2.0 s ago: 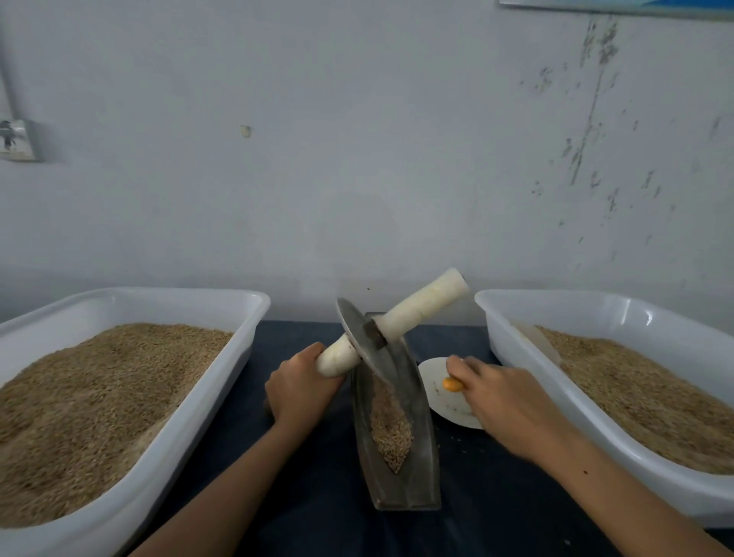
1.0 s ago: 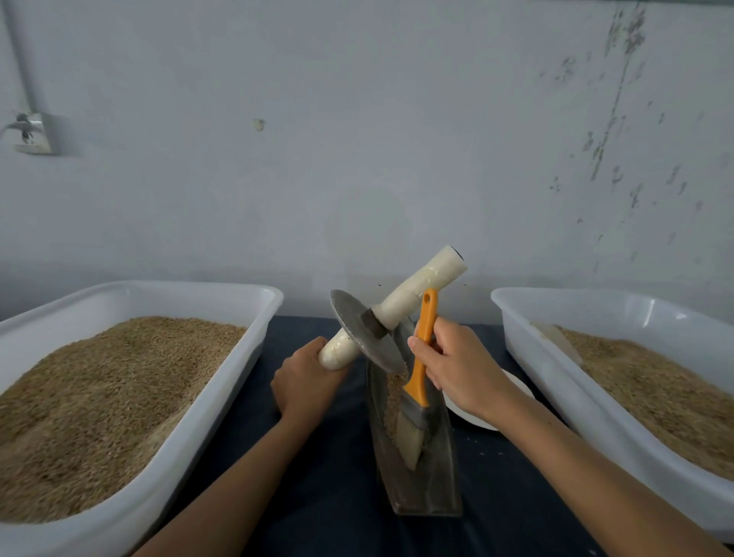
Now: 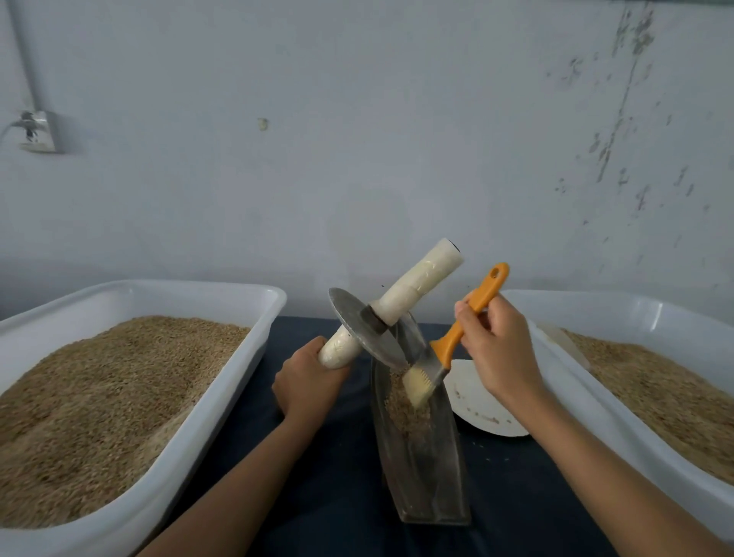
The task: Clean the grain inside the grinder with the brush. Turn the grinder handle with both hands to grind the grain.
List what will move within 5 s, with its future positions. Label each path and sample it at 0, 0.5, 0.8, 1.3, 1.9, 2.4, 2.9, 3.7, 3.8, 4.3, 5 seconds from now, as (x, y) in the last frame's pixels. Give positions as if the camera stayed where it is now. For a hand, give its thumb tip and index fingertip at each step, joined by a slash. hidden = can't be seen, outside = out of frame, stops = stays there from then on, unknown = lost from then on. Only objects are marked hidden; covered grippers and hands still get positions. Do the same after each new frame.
metal grinding wheel with white-wrapped handle: (369, 328) (362, 322) (364, 323) (361, 323) (368, 330) (373, 335) (379, 338) (419, 348) (418, 352) (407, 358) (403, 367)
brush with orange handle: (450, 340) (409, 345) (422, 350) (418, 360) (484, 340) (486, 417) (498, 432) stops
left hand: (350, 355)/(337, 352) (346, 351)/(333, 345) (348, 351)/(334, 348) (347, 351)/(332, 344) (350, 355)/(338, 351) (354, 359)/(340, 348) (358, 363)/(346, 355) (365, 357)/(361, 343) (364, 360)/(359, 348) (364, 360)/(354, 350) (360, 373)/(360, 356)
right hand: (456, 299)/(461, 325) (407, 331)/(409, 345) (421, 326)/(433, 356) (417, 342)/(429, 372) (495, 315)/(487, 337) (494, 447)/(469, 411) (476, 341)/(433, 311) (445, 365)/(456, 357) (440, 356)/(450, 355) (441, 357)/(439, 353) (446, 362)/(438, 353)

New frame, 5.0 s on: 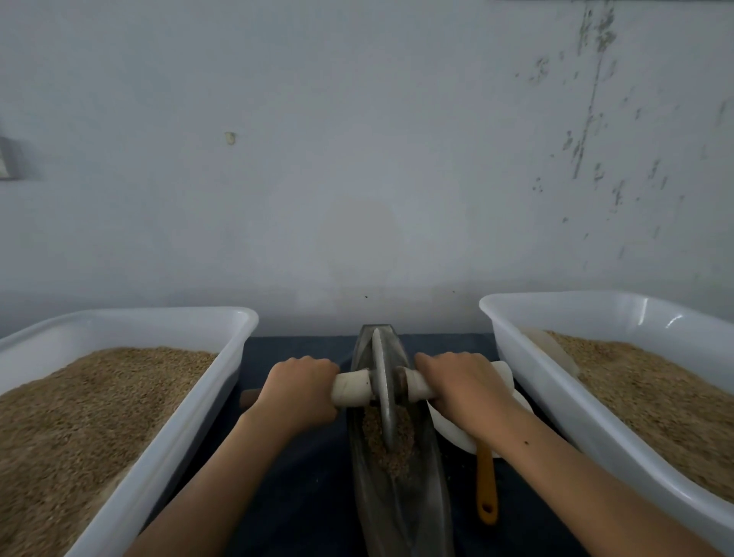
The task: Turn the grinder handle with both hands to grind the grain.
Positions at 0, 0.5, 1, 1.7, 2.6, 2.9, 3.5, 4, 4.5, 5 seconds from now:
left hand: (338, 396)/(339, 377) (340, 393)/(338, 373) (345, 384)/(339, 368) (340, 394)/(338, 375) (341, 374)/(337, 362) (335, 414)/(334, 386) (339, 379)/(337, 363) (338, 385)/(335, 367) (330, 426)/(332, 394) (335, 380)/(337, 364)
right hand: (428, 378)/(420, 369) (426, 384)/(424, 377) (423, 377)/(416, 369) (431, 380)/(415, 370) (430, 374)/(424, 369) (438, 389)/(418, 377) (431, 377)/(421, 371) (432, 374)/(422, 372) (443, 400)/(419, 386) (434, 374)/(425, 369)

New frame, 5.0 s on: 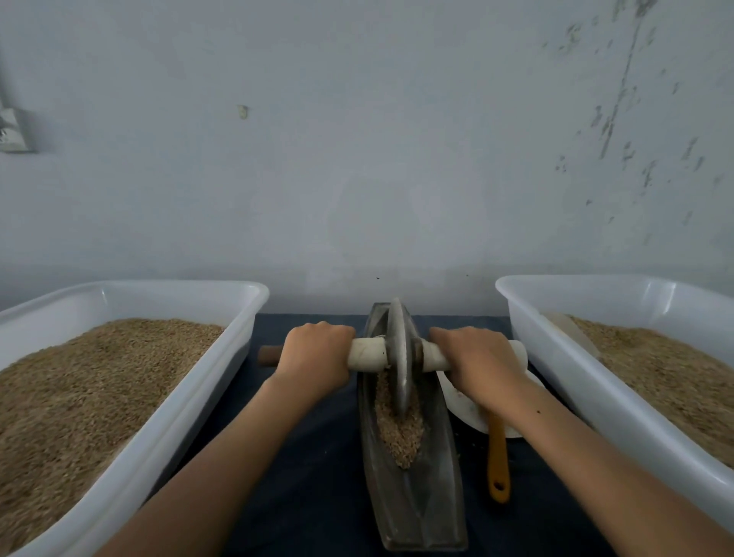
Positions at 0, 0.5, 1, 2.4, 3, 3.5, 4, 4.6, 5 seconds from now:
metal grinding wheel with white-wrapped handle: (399, 355) (400, 355) (401, 372) (399, 370) (401, 363) (398, 354) (398, 369) (398, 362) (399, 359)
left hand: (345, 355)/(347, 340) (347, 355)/(347, 337) (343, 394)/(346, 367) (342, 392)/(344, 364) (346, 372)/(344, 352) (352, 351)/(349, 338) (342, 391)/(343, 365) (344, 375)/(344, 353) (344, 362)/(344, 346)
right hand: (446, 353)/(438, 347) (442, 352)/(433, 348) (454, 384)/(437, 370) (452, 378)/(435, 368) (445, 365)/(429, 357) (441, 351)/(429, 344) (450, 375)/(433, 366) (447, 364)/(429, 354) (446, 357)/(429, 352)

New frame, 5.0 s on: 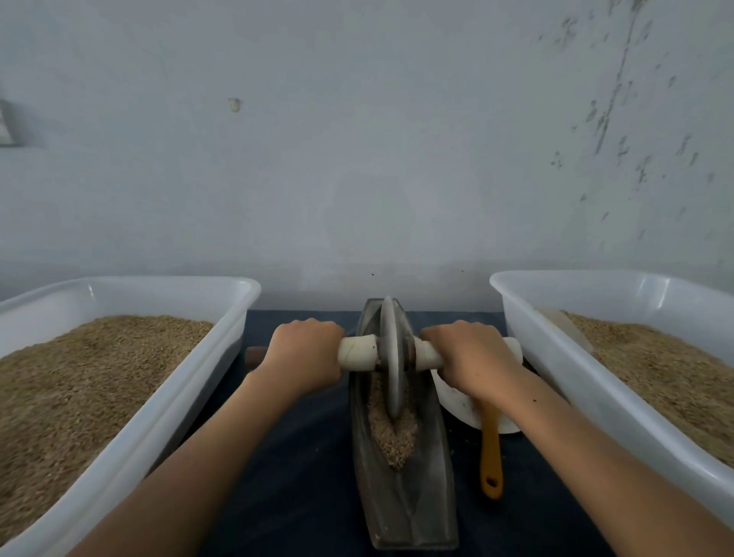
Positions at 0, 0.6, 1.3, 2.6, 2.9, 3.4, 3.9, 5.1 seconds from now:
left hand: (337, 358)/(337, 342) (332, 386)/(333, 360) (338, 376)/(338, 355) (343, 345)/(342, 332) (334, 391)/(335, 363) (342, 345)/(341, 332) (340, 366)/(340, 347) (339, 371)/(339, 352)
right hand: (439, 353)/(423, 348) (443, 368)/(421, 355) (446, 368)/(429, 361) (434, 347)/(427, 342) (446, 376)/(430, 367) (433, 348)/(428, 343) (439, 359)/(426, 353) (444, 364)/(428, 355)

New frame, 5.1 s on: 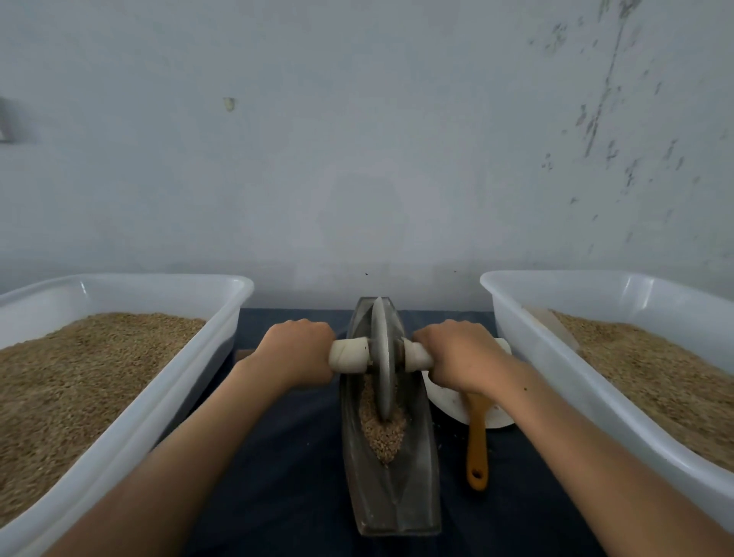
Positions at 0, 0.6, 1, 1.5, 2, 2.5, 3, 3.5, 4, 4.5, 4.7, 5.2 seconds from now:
left hand: (331, 368)/(331, 349) (333, 342)/(332, 329) (325, 380)/(326, 351) (330, 354)/(330, 337) (331, 345)/(328, 331) (323, 385)/(324, 356) (328, 353)/(330, 337) (331, 355)/(332, 338) (323, 387)/(326, 360) (331, 355)/(330, 339) (323, 385)/(327, 359) (331, 350)/(332, 335)
right hand: (434, 361)/(418, 352) (423, 346)/(420, 341) (431, 369)/(416, 357) (425, 347)/(413, 340) (423, 342)/(414, 335) (434, 371)/(418, 361) (427, 348)/(418, 345) (428, 348)/(418, 345) (437, 364)/(421, 357) (426, 347)/(413, 338) (434, 372)/(417, 359) (423, 343)/(415, 336)

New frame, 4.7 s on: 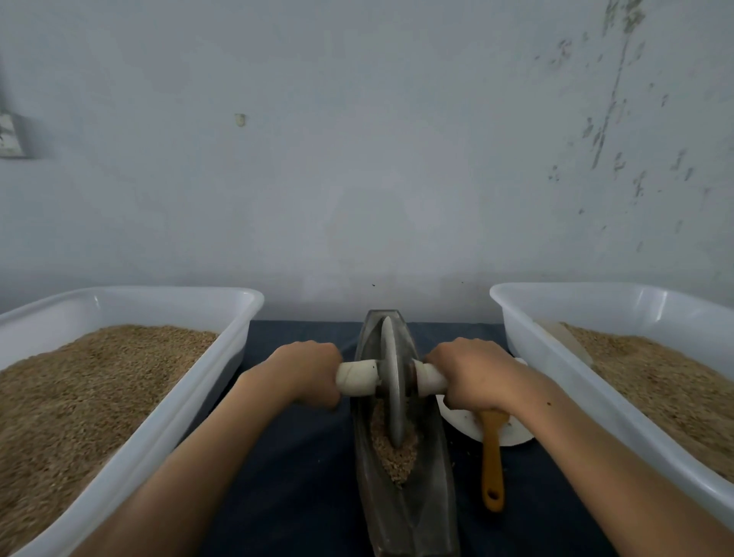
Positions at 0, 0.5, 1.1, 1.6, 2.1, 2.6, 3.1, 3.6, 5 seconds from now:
metal grinding wheel with white-wrapped handle: (393, 379) (393, 363) (391, 364) (394, 378) (393, 364) (391, 362) (394, 380) (392, 365) (394, 364)
left hand: (333, 400)/(337, 373) (341, 364)/(342, 349) (337, 370)/(338, 355) (332, 401)/(335, 371) (339, 365)/(339, 348) (339, 366)/(339, 350) (330, 405)/(334, 370) (335, 370)/(336, 352) (338, 365)/(339, 351)
right hand: (445, 387)/(428, 374) (434, 357)/(426, 351) (436, 357)/(421, 348) (447, 388)/(431, 373) (439, 361)/(432, 356) (436, 361)/(426, 351) (449, 393)/(437, 380) (440, 366)/(425, 358) (438, 361)/(432, 355)

